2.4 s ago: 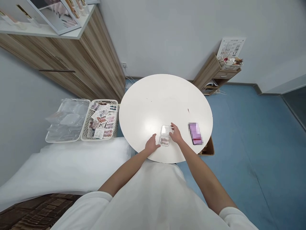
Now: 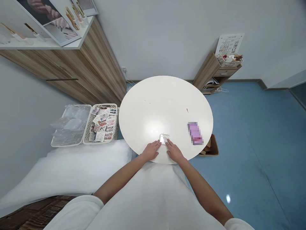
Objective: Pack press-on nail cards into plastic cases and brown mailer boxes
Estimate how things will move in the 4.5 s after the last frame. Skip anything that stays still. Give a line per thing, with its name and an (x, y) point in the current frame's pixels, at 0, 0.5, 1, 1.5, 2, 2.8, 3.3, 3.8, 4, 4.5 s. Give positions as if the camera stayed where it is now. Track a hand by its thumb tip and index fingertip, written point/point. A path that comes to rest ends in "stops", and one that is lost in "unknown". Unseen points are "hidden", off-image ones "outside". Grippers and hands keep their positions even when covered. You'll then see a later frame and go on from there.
clear plastic case with press-on nails: (164, 139) (164, 139) (164, 139) (164, 140) (162, 141) (132, 129) stops
left hand: (157, 153)/(162, 144) (157, 152)/(162, 144) (161, 151)/(162, 144) (161, 155)/(162, 144) (162, 150)/(155, 142) (133, 138)/(127, 132) (132, 137)/(125, 130) (136, 148)/(129, 142) (144, 153)/(141, 147) (137, 167)/(134, 162)
right hand: (169, 152)/(165, 143) (169, 151)/(165, 143) (168, 152)/(165, 143) (168, 156)/(165, 143) (168, 148)/(167, 140) (135, 132)/(137, 127) (133, 132)/(136, 126) (145, 143)/(147, 136) (155, 149)/(155, 142) (148, 161)/(145, 158)

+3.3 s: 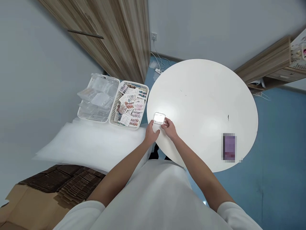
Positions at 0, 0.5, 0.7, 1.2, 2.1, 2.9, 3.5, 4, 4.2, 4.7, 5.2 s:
white foam wrapping sheet: hidden hidden hidden hidden (100, 151) (99, 156) (172, 145) (194, 140) (194, 135) stops
left hand: (159, 130)/(153, 120) (162, 144)/(155, 135) (170, 152)/(167, 144) (164, 167)/(160, 159) (129, 171)/(126, 162) (137, 164)/(133, 155) (179, 156)/(176, 143) (195, 158)/(193, 146) (194, 155)/(193, 143) (189, 149)/(188, 136) (183, 149)/(183, 137)
right hand: (162, 125)/(165, 118) (173, 142)/(175, 133) (183, 152)/(182, 143) (175, 163)/(171, 158) (135, 147)/(140, 138) (144, 150)/(138, 150) (198, 151)/(195, 143) (209, 156)/(212, 148) (208, 157)/(208, 149) (208, 158)/(207, 150) (207, 151)/(207, 143)

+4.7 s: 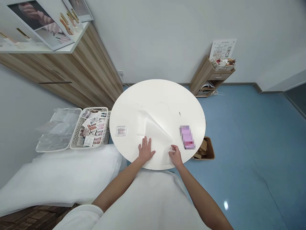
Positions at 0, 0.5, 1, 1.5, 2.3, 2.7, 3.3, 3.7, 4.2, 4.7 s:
clear plastic case with press-on nails: (121, 131) (121, 131) (121, 131) (121, 131) (121, 131) (121, 131) (121, 131) (123, 131) (136, 137) (153, 146)
left hand: (154, 151)/(151, 139) (150, 153)/(148, 142) (150, 154)/(148, 143) (149, 154)/(147, 143) (153, 157)/(148, 142) (151, 156)/(143, 140) (130, 142)/(121, 133) (121, 136)/(123, 128) (135, 144)/(137, 135) (153, 153)/(155, 144)
right hand: (171, 153)/(171, 146) (166, 146)/(167, 140) (168, 122)/(168, 120) (167, 117)/(169, 113) (162, 147)/(162, 134) (165, 156)/(162, 145) (166, 154)/(165, 145) (160, 158)/(159, 149) (151, 151)/(150, 142) (157, 153)/(156, 146)

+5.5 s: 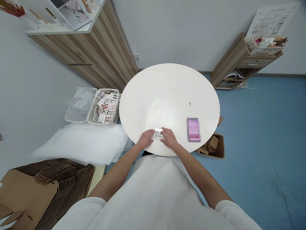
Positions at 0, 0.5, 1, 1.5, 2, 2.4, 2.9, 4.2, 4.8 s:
white foam wrapping sheet: (160, 119) (160, 119) (160, 124) (160, 125) (160, 125) (161, 124) (160, 124) (158, 128) (157, 128)
left hand: (152, 140)/(155, 131) (152, 144)/(153, 132) (151, 153)/(154, 135) (149, 144)/(155, 138) (151, 139)/(153, 141) (148, 135)/(150, 137) (154, 143)/(157, 139) (152, 139)/(153, 137) (151, 140)/(155, 134)
right hand: (162, 140)/(160, 135) (161, 152)/(159, 144) (161, 146)/(160, 147) (160, 147)/(159, 147) (160, 147)/(160, 144) (163, 139)/(163, 140) (161, 140)/(160, 137) (158, 140)/(158, 138) (157, 141)/(158, 138)

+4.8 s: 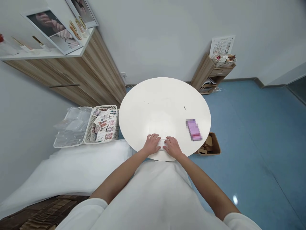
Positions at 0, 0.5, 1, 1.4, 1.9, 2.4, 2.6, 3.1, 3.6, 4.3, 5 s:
white foam wrapping sheet: (162, 134) (161, 141) (162, 140) (161, 136) (162, 137) (162, 144) (162, 141) (159, 135) (162, 136) (159, 136) (156, 133)
left hand: (159, 147)/(161, 140) (160, 158)/(161, 150) (161, 147)/(161, 146) (155, 140)/(157, 136) (162, 150)/(163, 141) (161, 156)/(161, 150) (162, 146)/(161, 144) (154, 137)/(153, 131) (162, 149)/(163, 139) stops
right hand: (164, 147)/(164, 143) (166, 158)/(165, 152) (165, 147)/(166, 146) (167, 139)/(166, 136) (166, 148)/(165, 142) (165, 156)/(165, 149) (164, 146)/(165, 144) (166, 135)/(167, 131) (169, 137)/(178, 134) (167, 134)/(167, 134) (164, 140)/(162, 134)

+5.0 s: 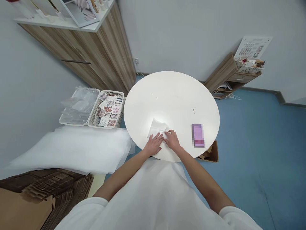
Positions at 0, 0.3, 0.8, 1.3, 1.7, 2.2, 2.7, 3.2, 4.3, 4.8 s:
white foam wrapping sheet: (159, 131) (158, 133) (163, 134) (163, 133) (164, 133) (163, 135) (163, 134) (164, 140) (164, 133) (165, 133)
left hand: (161, 149)/(165, 140) (154, 140)/(145, 135) (160, 138)/(158, 139) (164, 141)/(166, 139) (166, 145)/(168, 138) (165, 144)/(165, 138) (164, 142)/(166, 136) (163, 149)/(167, 140) (162, 135)/(159, 133) (160, 136)/(158, 135)
right hand: (165, 140)/(165, 133) (164, 141)/(163, 134) (165, 142)/(163, 136) (166, 140)/(163, 133) (167, 139)/(164, 134) (167, 134)/(165, 133) (166, 146)/(163, 135) (167, 150)/(164, 139) (170, 135)/(170, 130) (170, 137)/(169, 133)

